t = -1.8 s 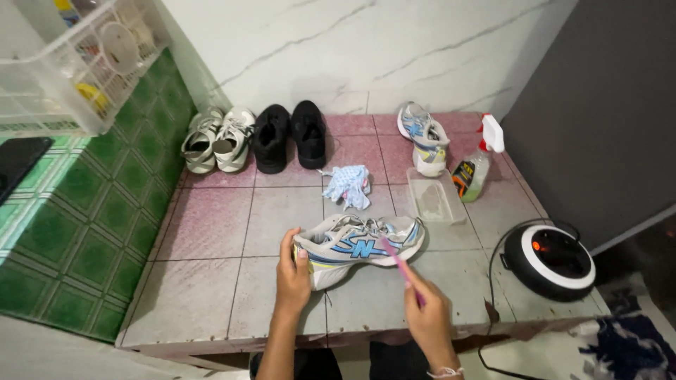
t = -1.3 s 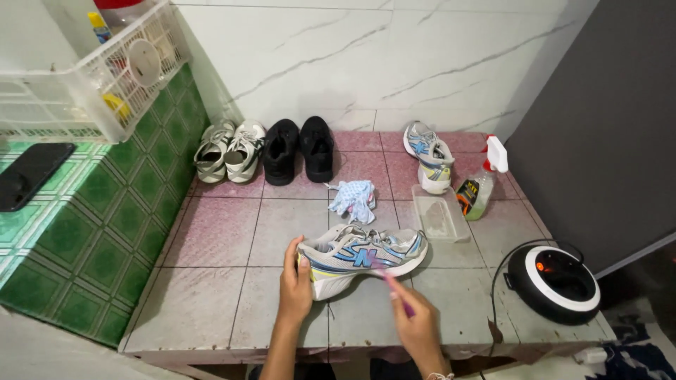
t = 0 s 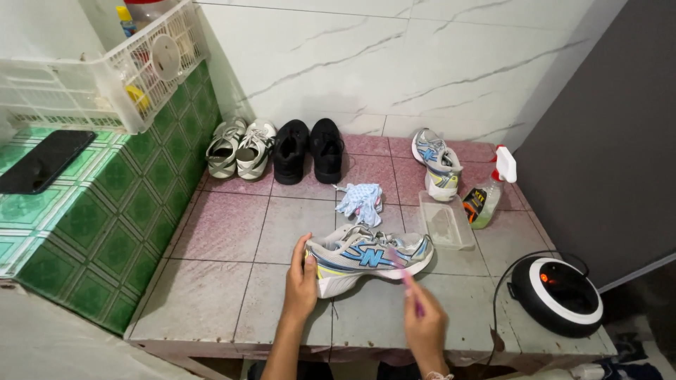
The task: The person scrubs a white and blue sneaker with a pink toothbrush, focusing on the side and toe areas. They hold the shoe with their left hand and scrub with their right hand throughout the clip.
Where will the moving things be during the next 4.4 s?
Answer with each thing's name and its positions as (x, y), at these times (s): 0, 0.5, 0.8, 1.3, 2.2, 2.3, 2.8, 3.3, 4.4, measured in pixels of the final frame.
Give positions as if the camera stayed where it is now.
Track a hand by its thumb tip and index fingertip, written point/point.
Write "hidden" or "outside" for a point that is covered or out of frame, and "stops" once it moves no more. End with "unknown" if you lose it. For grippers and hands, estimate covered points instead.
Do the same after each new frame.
pink toothbrush: (407, 279) (402, 280) (401, 282) (402, 282) (402, 278) (396, 286) (415, 288) (420, 292) (351, 280)
right hand: (406, 294)/(405, 273) (404, 299)/(403, 277) (404, 300)/(402, 279) (405, 295)/(401, 276) (404, 296)/(404, 276) (396, 303)/(396, 281) (418, 308)/(420, 288) (420, 310)/(422, 289) (369, 298)/(351, 276)

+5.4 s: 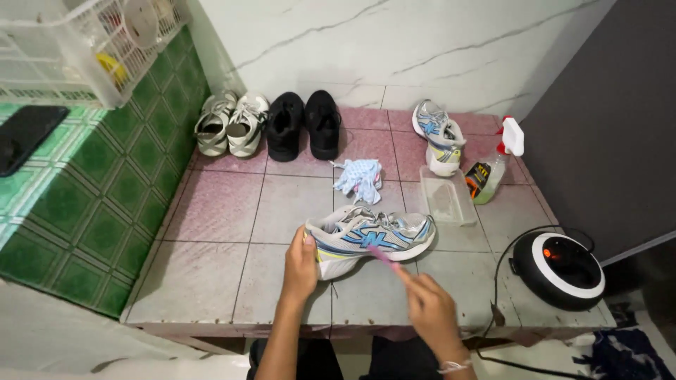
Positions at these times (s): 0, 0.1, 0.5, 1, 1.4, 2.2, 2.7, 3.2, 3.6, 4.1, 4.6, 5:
white and blue sneaker: (369, 236) (369, 238) (368, 237) (367, 234) (366, 231) (362, 223) (363, 229) (366, 229) (367, 232) stops
pink toothbrush: (395, 268) (370, 260) (401, 269) (357, 254) (362, 255) (386, 256) (381, 256) (348, 248) (351, 261) (463, 220) (402, 249) (393, 260)
left hand: (309, 235)/(319, 224) (310, 236)/(317, 222) (308, 234)/(317, 222) (307, 234)/(316, 225) (306, 232)/(318, 227) (300, 225)/(312, 237) (303, 232)/(307, 219) (304, 232)/(308, 218) (305, 234)/(310, 220) (307, 236)/(311, 222) (307, 236)/(312, 224) (308, 236)/(316, 225)
right hand: (411, 290)/(397, 262) (386, 279)/(372, 254) (411, 290)/(402, 261) (372, 273)/(358, 248) (371, 272)/(363, 248) (391, 278)/(389, 252) (387, 279)/(386, 253) (355, 269)/(352, 244) (357, 274)/(348, 257) (464, 239)/(462, 216) (403, 270)/(403, 247) (399, 278)/(391, 255)

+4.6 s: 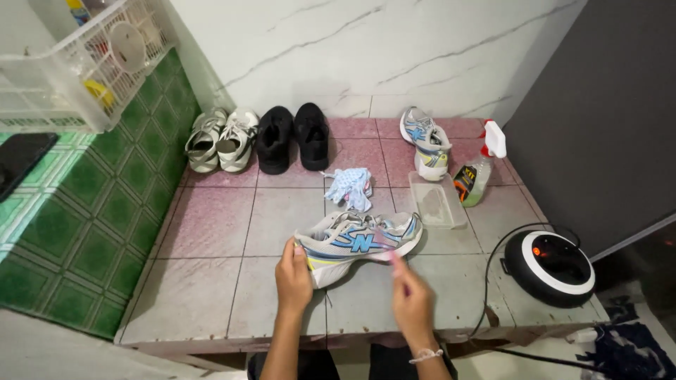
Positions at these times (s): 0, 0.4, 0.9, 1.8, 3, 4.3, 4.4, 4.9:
pink toothbrush: (393, 256) (384, 268) (390, 260) (389, 263) (387, 268) (385, 267) (381, 271) (389, 269)
right hand: (395, 277)/(394, 254) (392, 286)/(382, 263) (394, 282)/(395, 259) (392, 282)/(390, 261) (392, 285)/(388, 263) (389, 286)/(389, 264) (385, 290)/(383, 268) (393, 287)/(390, 264)

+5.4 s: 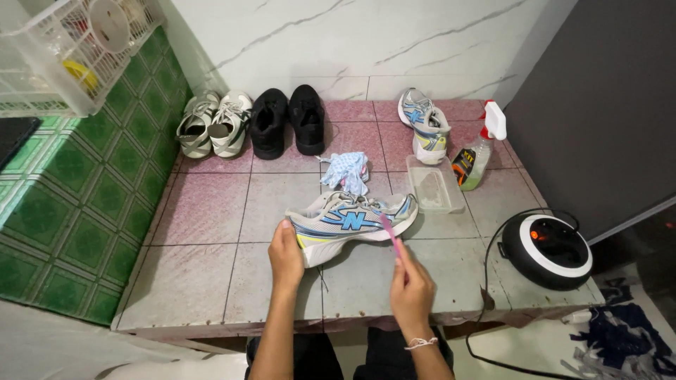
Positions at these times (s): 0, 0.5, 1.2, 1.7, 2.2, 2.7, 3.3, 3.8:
pink toothbrush: (395, 242) (380, 250) (377, 255) (391, 246) (389, 246) (367, 253) (348, 237) (331, 248)
right hand: (396, 263)/(399, 241) (386, 271)/(383, 247) (383, 271)/(378, 249) (396, 266)/(395, 245) (396, 267)/(391, 243) (375, 272)/(369, 249) (354, 257)/(348, 231) (343, 266)/(331, 245)

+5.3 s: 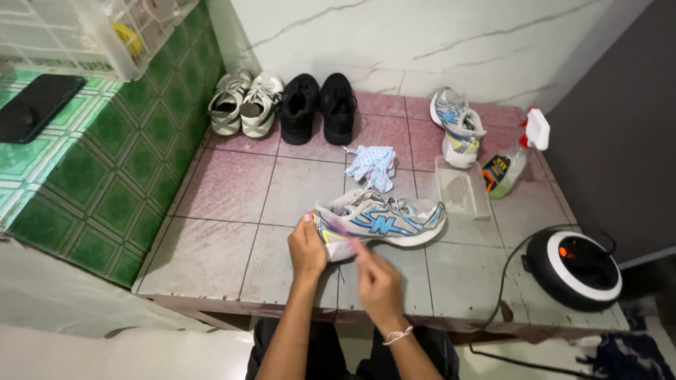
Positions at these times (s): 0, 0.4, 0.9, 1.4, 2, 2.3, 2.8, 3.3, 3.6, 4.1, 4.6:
pink toothbrush: (355, 244) (377, 245) (399, 239) (375, 250) (360, 244) (365, 240) (353, 232) (466, 232) (481, 215) (411, 242) (406, 242)
right hand: (361, 259)/(354, 241) (380, 261)/(377, 241) (400, 257)/(403, 235) (382, 267)/(376, 246) (367, 260)/(359, 238) (376, 258)/(363, 236) (371, 251)/(354, 229) (469, 250)/(469, 229) (483, 236)/(483, 211) (418, 271)/(415, 239) (413, 269)/(410, 239)

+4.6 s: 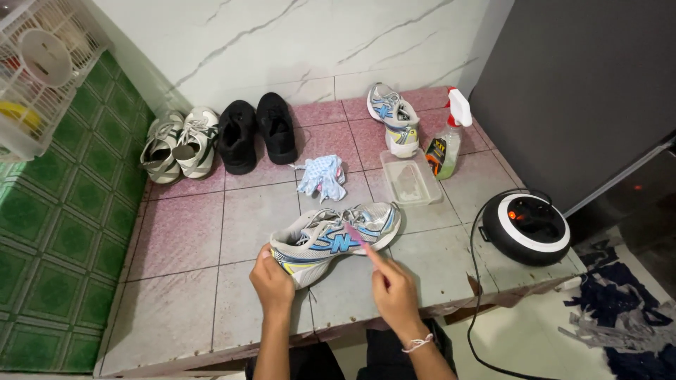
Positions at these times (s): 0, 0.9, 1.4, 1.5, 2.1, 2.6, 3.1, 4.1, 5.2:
pink toothbrush: (364, 246) (389, 258) (363, 257) (373, 249) (354, 259) (328, 257) (327, 264) (346, 256) (390, 246)
right hand: (377, 270)/(366, 242) (405, 282)/(391, 252) (375, 283)/(366, 252) (383, 274)/(375, 243) (363, 281)/(354, 257) (342, 272)/(327, 253) (350, 278)/(327, 260) (377, 267)/(347, 256) (406, 269)/(390, 241)

